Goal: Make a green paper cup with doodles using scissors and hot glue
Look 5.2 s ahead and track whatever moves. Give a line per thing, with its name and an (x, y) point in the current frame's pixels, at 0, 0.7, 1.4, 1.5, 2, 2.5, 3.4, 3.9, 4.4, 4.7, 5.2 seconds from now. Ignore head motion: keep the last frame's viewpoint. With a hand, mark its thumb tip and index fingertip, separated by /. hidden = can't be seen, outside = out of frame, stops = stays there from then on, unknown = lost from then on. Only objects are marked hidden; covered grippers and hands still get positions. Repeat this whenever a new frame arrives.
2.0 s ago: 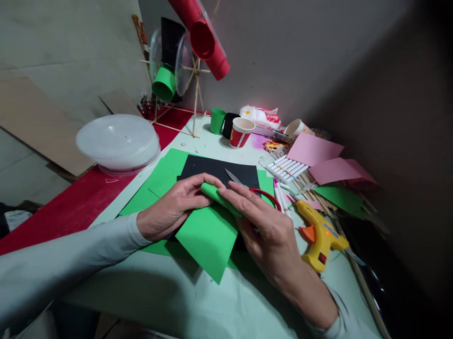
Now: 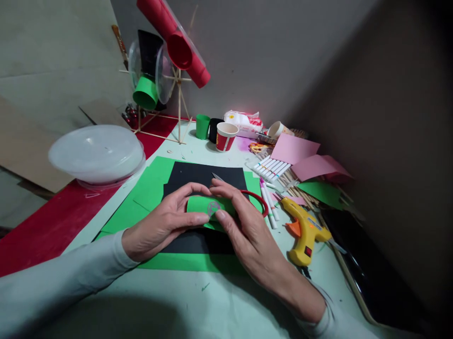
green paper strip with pink doodles: (208, 209) (208, 223) (213, 219) (211, 221) (215, 229) (206, 216) (193, 204) (198, 213) (206, 209) (213, 195) (216, 192)
left hand: (213, 216)/(212, 195) (227, 257)/(216, 243) (215, 231)/(218, 224) (218, 232)/(216, 236) (214, 267)/(207, 266) (218, 233)/(210, 239) (186, 205)/(191, 213) (184, 201)/(195, 204) (179, 208)/(209, 188) (188, 179)/(188, 180) (199, 188)/(193, 196)
right hand: (218, 212)/(208, 192) (208, 238)/(213, 177) (203, 227)/(200, 193) (199, 230)/(200, 189) (200, 241)/(210, 177) (208, 228)/(218, 179) (210, 240)/(191, 212) (190, 250)/(189, 236) (213, 206)/(204, 225) (221, 200)/(227, 226) (220, 203)/(213, 214)

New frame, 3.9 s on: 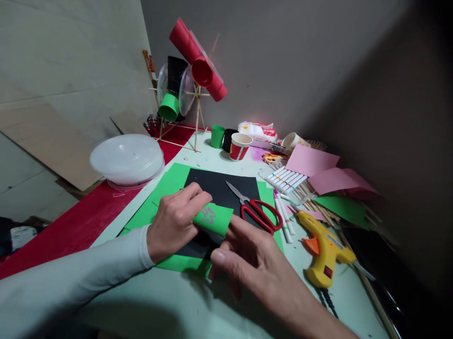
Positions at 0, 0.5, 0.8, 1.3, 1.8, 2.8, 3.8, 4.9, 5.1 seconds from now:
green paper strip with pink doodles: (213, 218) (221, 215) (229, 202) (231, 199) (234, 201) (235, 199) (236, 202) (234, 198) (239, 201)
left hand: (200, 206)/(209, 210) (195, 212)/(224, 195) (205, 185)/(204, 186) (215, 195)/(209, 201) (217, 204)/(217, 201) (213, 196)/(216, 186) (223, 209)/(220, 203) (225, 206)/(215, 198) (228, 211)/(224, 201)
right hand: (206, 252)/(204, 240) (229, 212)/(218, 230) (236, 207)/(241, 233) (235, 210)/(228, 220) (241, 204)/(229, 215) (241, 203)/(242, 209) (244, 202)/(242, 211) (241, 205)/(235, 207) (245, 201)/(245, 208)

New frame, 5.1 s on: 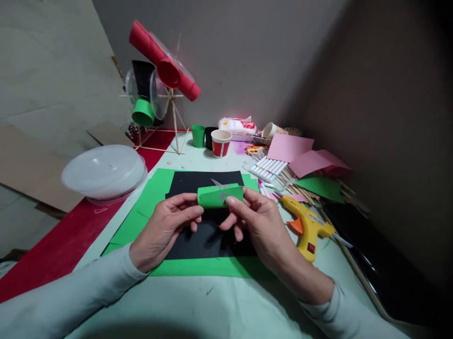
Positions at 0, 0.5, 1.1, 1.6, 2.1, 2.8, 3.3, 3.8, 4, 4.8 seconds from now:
green paper strip with pink doodles: (219, 197) (217, 200) (215, 200) (218, 202) (211, 202) (206, 199) (203, 188) (212, 196) (215, 199) (214, 209)
left hand: (210, 208)/(206, 200) (206, 210)/(199, 193) (198, 206)/(199, 187) (199, 207)/(205, 190) (199, 201)/(197, 208) (200, 201)/(191, 205) (194, 194)/(183, 202) (205, 203)/(195, 211) (207, 208)/(196, 217) (204, 206)/(194, 215)
right hand: (223, 196)/(225, 203) (219, 198)/(229, 209) (221, 197)/(227, 213) (219, 204)/(221, 208) (208, 212)/(221, 217) (217, 210)/(217, 184) (247, 181)/(242, 178) (212, 210)/(228, 172) (221, 203)/(230, 176) (218, 209)/(218, 193)

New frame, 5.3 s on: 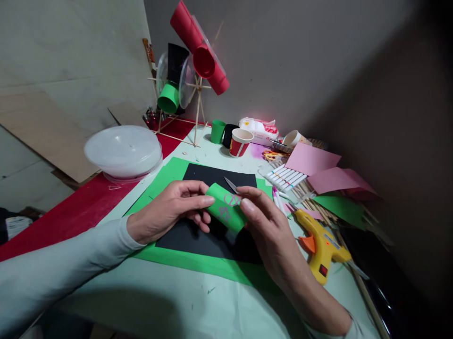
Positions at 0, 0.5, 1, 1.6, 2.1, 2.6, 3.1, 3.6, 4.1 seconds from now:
green paper strip with pink doodles: (226, 208) (216, 214) (210, 244) (223, 249) (216, 251) (215, 232) (236, 197) (222, 204) (217, 202)
left hand: (219, 199)/(213, 204) (215, 200)/(206, 205) (211, 229)/(214, 231) (218, 224)/(223, 230) (220, 222)/(219, 218) (215, 200)/(217, 193) (226, 205)/(221, 206) (215, 193)/(208, 188) (205, 187)/(201, 179)
right hand: (242, 199)/(237, 192) (243, 199)/(238, 197) (220, 225)/(223, 233) (229, 217)/(230, 232) (223, 225)/(221, 237) (223, 219)/(225, 237) (248, 202)/(242, 215) (229, 212)/(233, 233) (228, 217)/(232, 227)

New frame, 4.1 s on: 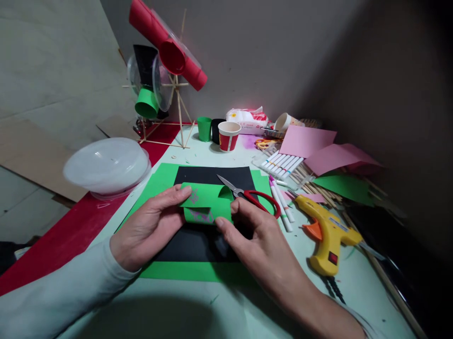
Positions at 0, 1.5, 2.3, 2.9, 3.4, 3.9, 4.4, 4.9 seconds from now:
green paper strip with pink doodles: (207, 204) (208, 206) (214, 186) (208, 194) (204, 199) (208, 201) (201, 192) hidden
left hand: (193, 189)/(187, 182) (206, 196)/(197, 193) (193, 191)/(181, 165) (180, 197)/(178, 207) (184, 190)/(184, 198) (203, 196)/(192, 205) (191, 189)/(184, 193) unknown
right hand: (218, 219)/(225, 228) (222, 206)/(223, 229) (230, 197)/(226, 203) (224, 208)/(214, 219) (218, 209)/(217, 225) (217, 208)/(213, 215) (256, 182)/(247, 188) (248, 183)/(239, 192)

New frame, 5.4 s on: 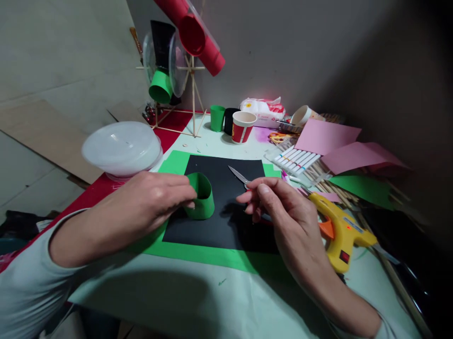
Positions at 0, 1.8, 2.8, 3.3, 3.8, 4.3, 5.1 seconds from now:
green paper strip with pink doodles: hidden (233, 180) (234, 186) (241, 196) (244, 204) (240, 207) (226, 188)
right hand: (256, 182)/(248, 188) (259, 186)/(244, 169) (244, 195)/(237, 193) (257, 185)/(258, 202) (257, 184)/(252, 172) (251, 189)/(246, 175) (246, 190)/(247, 189)

